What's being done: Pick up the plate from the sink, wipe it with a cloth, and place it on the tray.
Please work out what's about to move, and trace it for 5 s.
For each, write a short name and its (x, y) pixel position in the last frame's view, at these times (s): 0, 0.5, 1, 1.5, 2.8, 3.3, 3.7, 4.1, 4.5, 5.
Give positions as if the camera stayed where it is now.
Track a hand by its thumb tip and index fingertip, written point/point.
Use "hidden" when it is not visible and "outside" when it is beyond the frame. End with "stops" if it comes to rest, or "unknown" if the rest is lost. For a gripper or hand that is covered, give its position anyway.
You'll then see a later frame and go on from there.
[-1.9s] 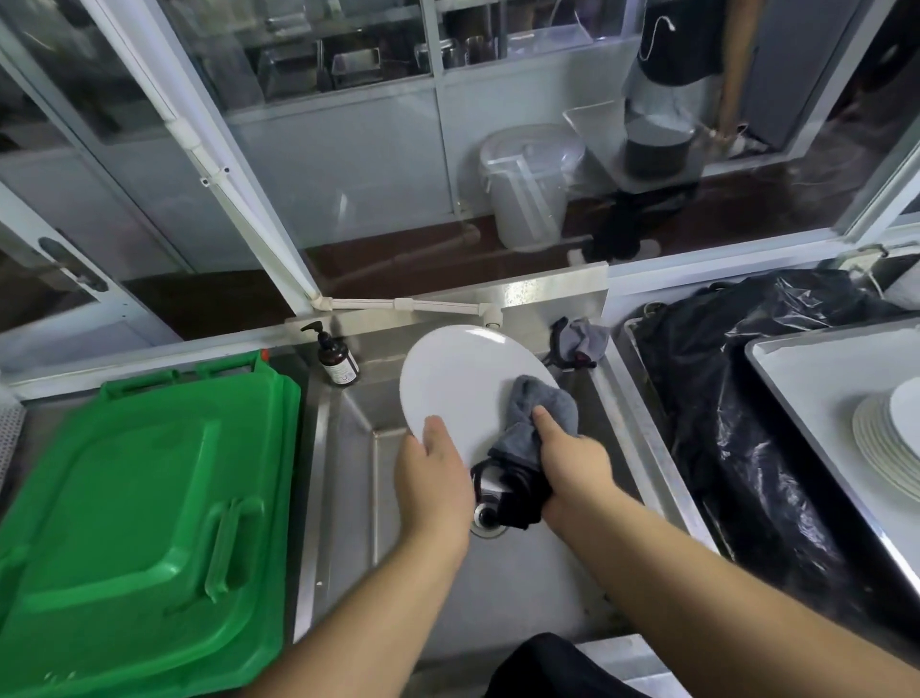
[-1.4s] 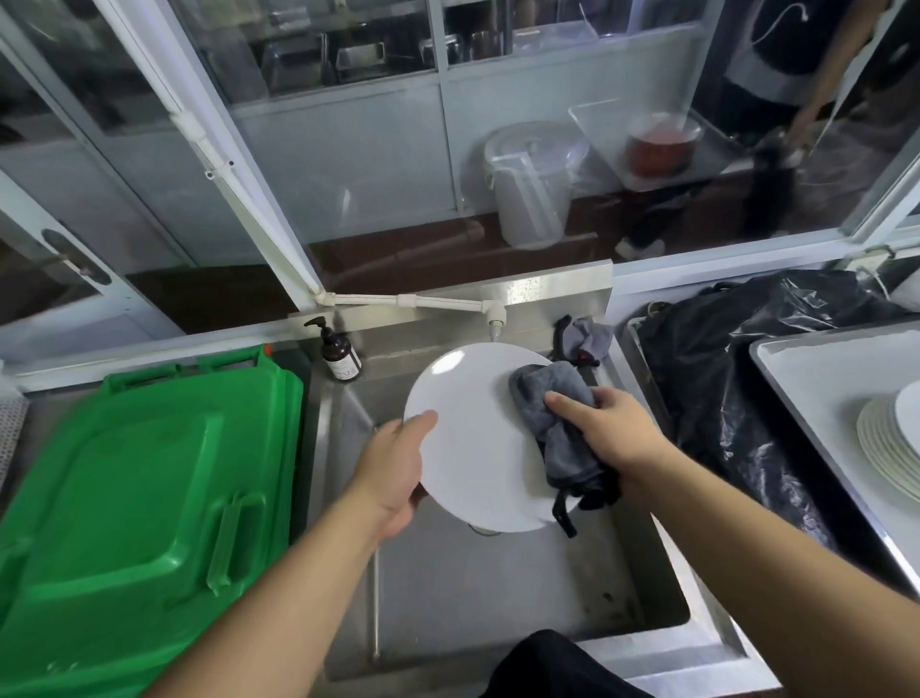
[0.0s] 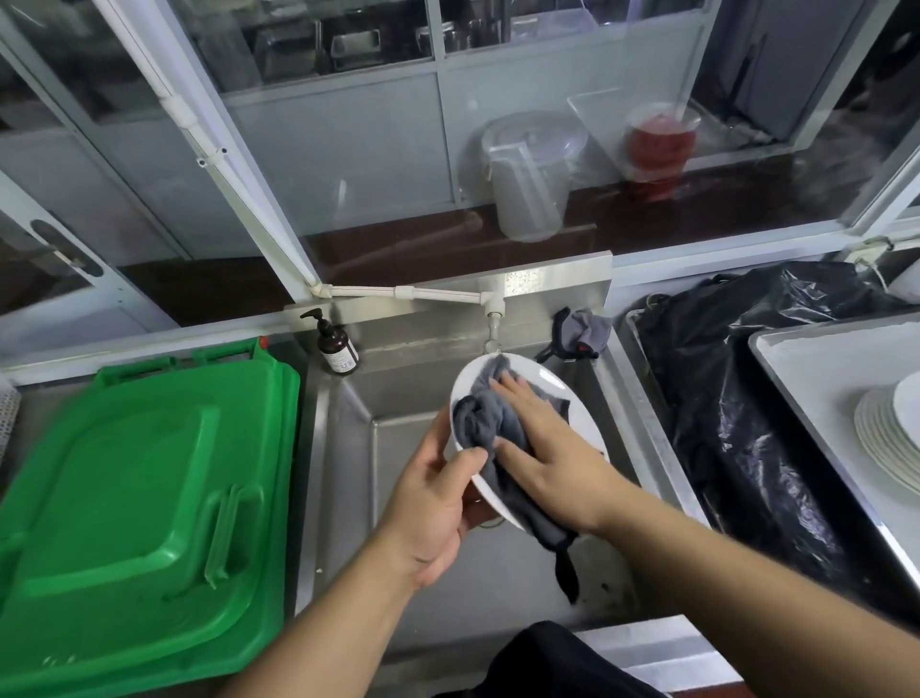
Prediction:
white round plate: (528, 439) (514, 440) (509, 411) (506, 410) (506, 421) (496, 412) (486, 405) (490, 391) (490, 419) (502, 399)
gray wiping cloth: (510, 446) (534, 415) (560, 434) (592, 438) (593, 400) (591, 409) (584, 399) (586, 400) (589, 402) (596, 406)
left hand: (491, 453)/(492, 404) (526, 475)/(502, 381) (527, 475)/(510, 385) (450, 422)/(418, 385) (448, 431)/(463, 406) (439, 417)/(454, 401) (428, 401)/(439, 386) (450, 410)/(462, 393) (409, 395)/(432, 386) (445, 417)/(459, 399)
right hand: (491, 436)/(491, 371) (518, 375)/(497, 399) (529, 372)/(498, 389) (558, 395)/(533, 392) (565, 370)/(541, 384) (567, 377)/(542, 382) (561, 364)/(535, 371) (567, 368)/(537, 372) (558, 367)/(532, 378) (579, 370)/(544, 374)

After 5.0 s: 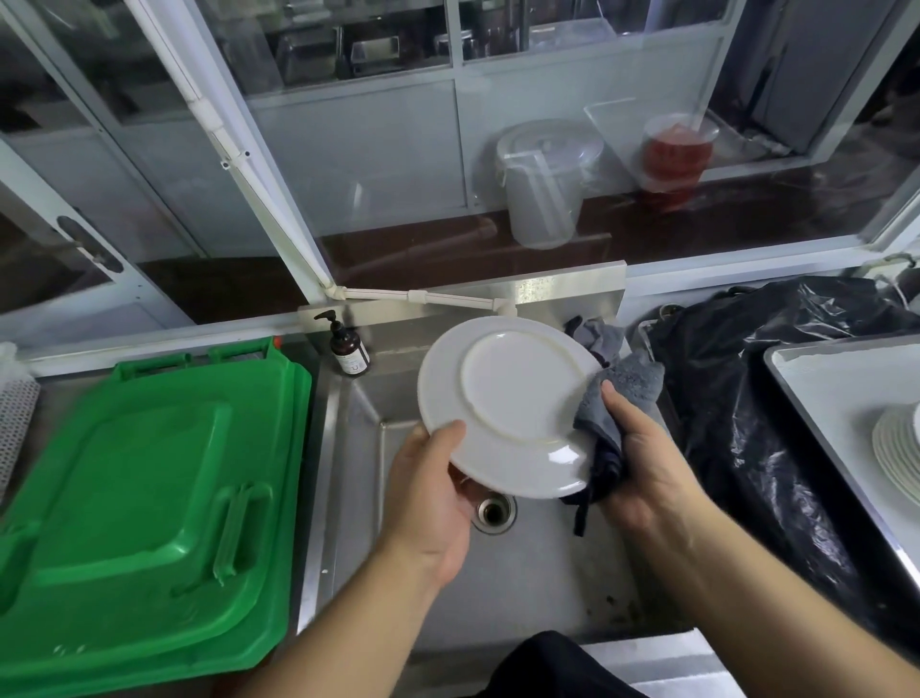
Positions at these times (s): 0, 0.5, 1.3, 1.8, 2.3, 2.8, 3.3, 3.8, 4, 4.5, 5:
white round plate: (515, 407) (511, 405) (514, 407) (519, 434) (523, 421) (513, 396) (494, 406) (496, 386) (509, 387) (524, 432) (511, 388)
gray wiping cloth: (609, 417) (604, 419) (607, 425) (624, 439) (617, 447) (597, 434) (588, 443) (547, 431) (514, 426) (558, 385) (514, 422)
left hand: (458, 423)/(473, 406) (457, 432)/(468, 404) (473, 431)/(472, 396) (442, 429)/(462, 407) (498, 462)/(490, 422) (478, 429)/(485, 396) (439, 424)/(449, 395) (485, 428)/(495, 400) (488, 437)/(500, 402) (514, 468)/(533, 445) (497, 439)/(516, 425)
right hand: (593, 381)/(558, 383) (586, 380)/(554, 383) (587, 381)/(551, 388) (596, 400)/(564, 412) (605, 398)/(567, 400) (589, 384)/(553, 395) (567, 400)/(548, 414) (536, 429)/(535, 403) (511, 423)/(511, 373) (558, 326)/(546, 319) (507, 416)/(511, 367)

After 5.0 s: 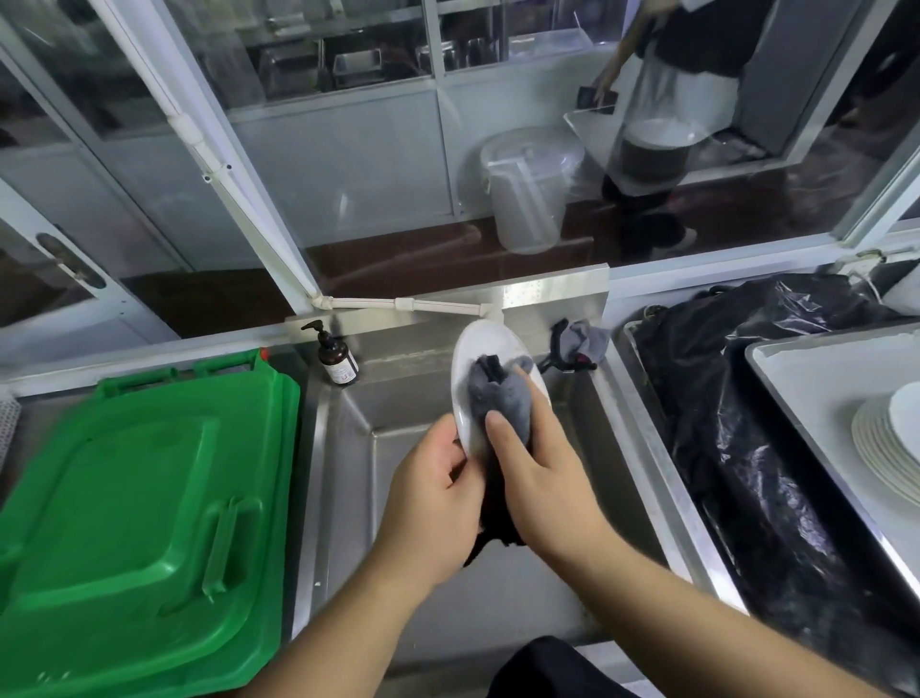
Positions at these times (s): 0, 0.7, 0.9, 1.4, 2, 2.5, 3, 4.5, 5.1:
white round plate: (496, 391) (517, 424) (497, 417) (502, 423) (528, 450) (587, 497) (689, 626) hidden outside
gray wiping cloth: (499, 425) (547, 419) (554, 459) (601, 476) (633, 454) (707, 509) outside hidden hidden
left hand: (484, 442)/(502, 427) (509, 494)/(532, 447) (476, 507)/(517, 458) (430, 430)/(425, 412) (459, 458)/(474, 439) (495, 484)/(507, 477) (579, 555)/(597, 551) outside outside
right hand: (492, 418)/(494, 370) (507, 339)/(504, 374) (534, 402)/(522, 407) (568, 424)/(555, 414) (598, 445)/(605, 450) (670, 513)/(672, 486) outside/(823, 681) unknown

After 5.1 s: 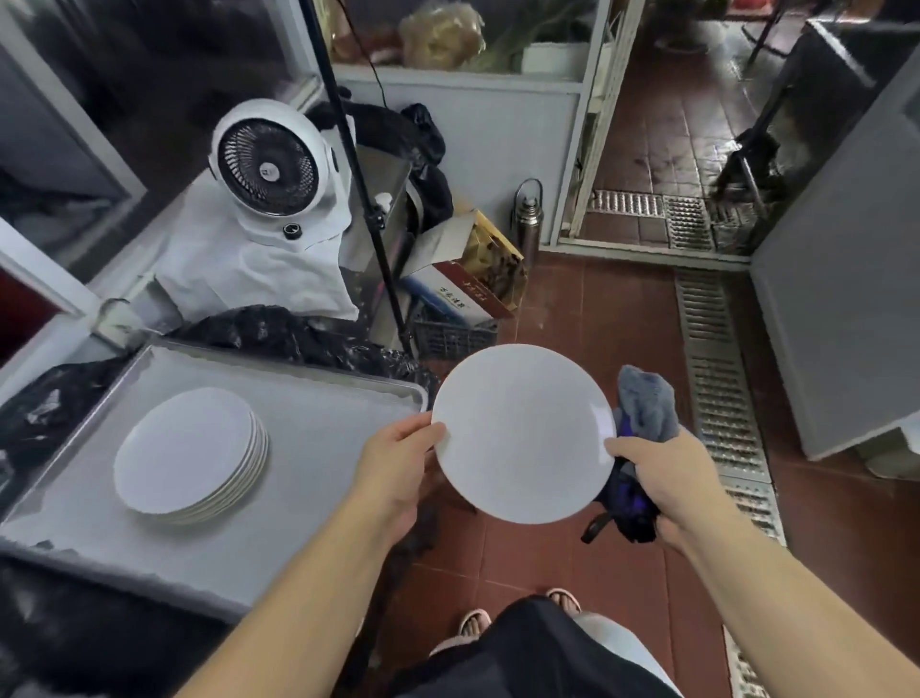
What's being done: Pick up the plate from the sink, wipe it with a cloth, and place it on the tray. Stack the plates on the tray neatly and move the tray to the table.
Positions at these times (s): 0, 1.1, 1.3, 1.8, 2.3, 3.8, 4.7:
white round plate: (523, 433) (300, 450) (254, 460) (193, 441) (183, 444) stops
gray wiping cloth: (640, 446) (349, 363) (303, 369) (231, 363) (229, 383) (268, 462) outside
left hand: (441, 432)/(452, 419) (252, 526)/(246, 511) (205, 540)/(197, 532) (162, 515)/(144, 502) (140, 513)/(128, 488) (189, 493)/(181, 492) outside
right hand: (609, 447)/(618, 430) (347, 388)/(342, 377) (308, 392)/(302, 384) (240, 373)/(234, 370) (223, 388)/(230, 378) (225, 450)/(237, 460) (155, 696)/(165, 688)

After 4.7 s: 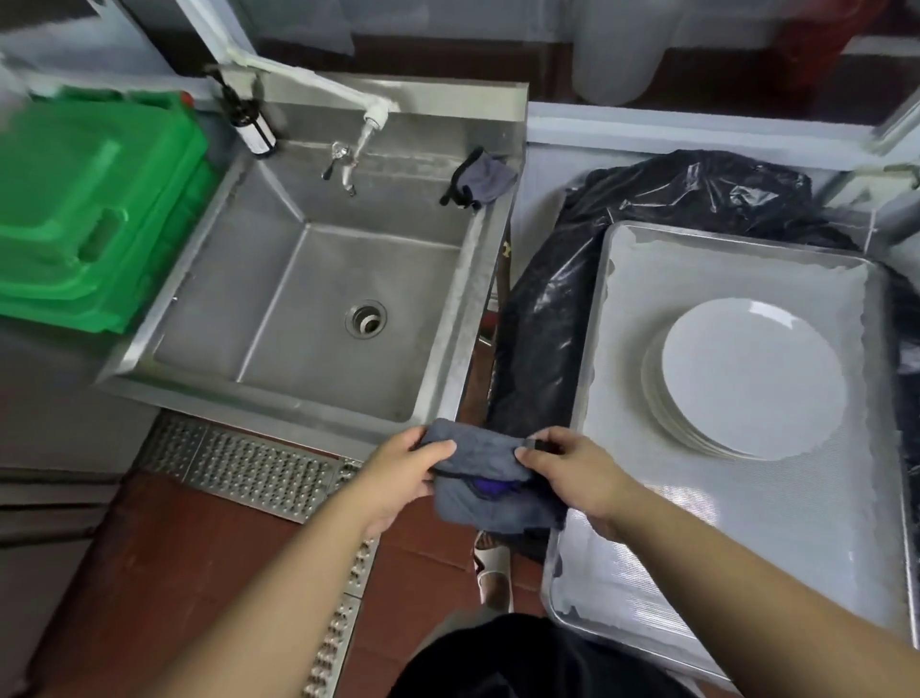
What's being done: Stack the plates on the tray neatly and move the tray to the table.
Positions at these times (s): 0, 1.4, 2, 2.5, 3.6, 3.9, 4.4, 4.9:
white round plate: (753, 377) (753, 377) (753, 377) (753, 377) (738, 380) (763, 387) (778, 476) (758, 577)
gray wiping cloth: (489, 475) (413, 433) stops
stack of white plates: (739, 386) (739, 386) (739, 386) (739, 386) (730, 386) (754, 394) (768, 481) (748, 576)
left hand: (452, 445)/(456, 435) (487, 441)/(482, 405) (627, 456)/(610, 422) (660, 370)/(642, 372) (696, 346)/(673, 357) (711, 347)/(706, 359) (719, 426)/(710, 433) (674, 548)/(665, 536)
right hand: (515, 449)/(520, 454) (605, 481)/(601, 477) (838, 525)/(834, 529) (854, 391)/(832, 423) (779, 373)/(766, 384) (813, 382)/(788, 386) (836, 465)/(805, 460) (818, 550)/(777, 515)

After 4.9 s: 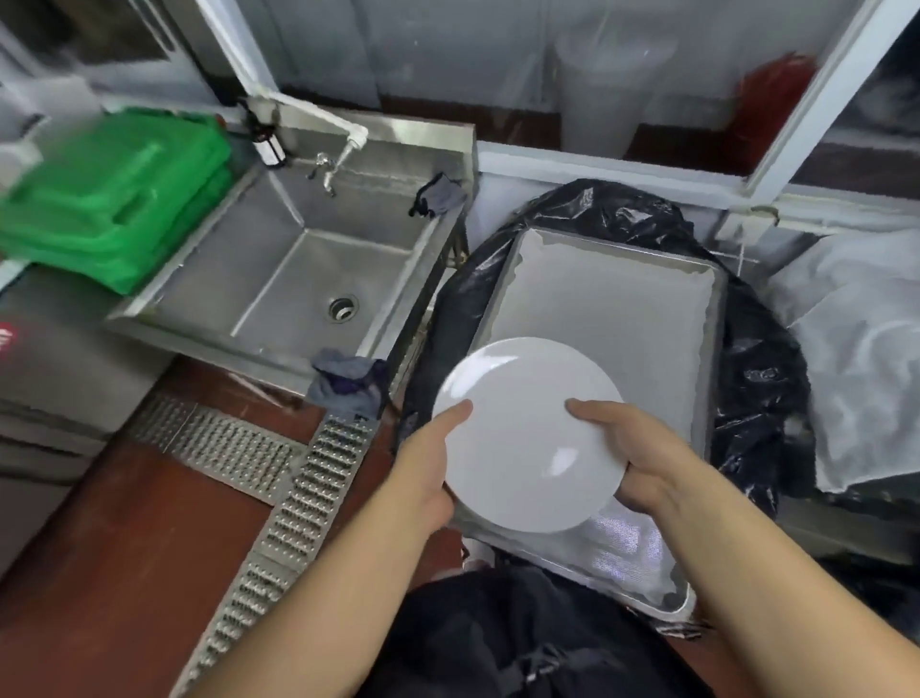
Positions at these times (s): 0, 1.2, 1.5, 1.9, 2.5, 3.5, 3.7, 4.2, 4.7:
white round plate: (530, 433) outside outside outside outside hidden hidden hidden hidden
stack of white plates: (530, 439) outside outside outside outside hidden hidden hidden hidden
left hand: (474, 407)/(482, 413) outside outside outside unknown
right hand: (565, 408)/(563, 403) outside outside outside outside unknown

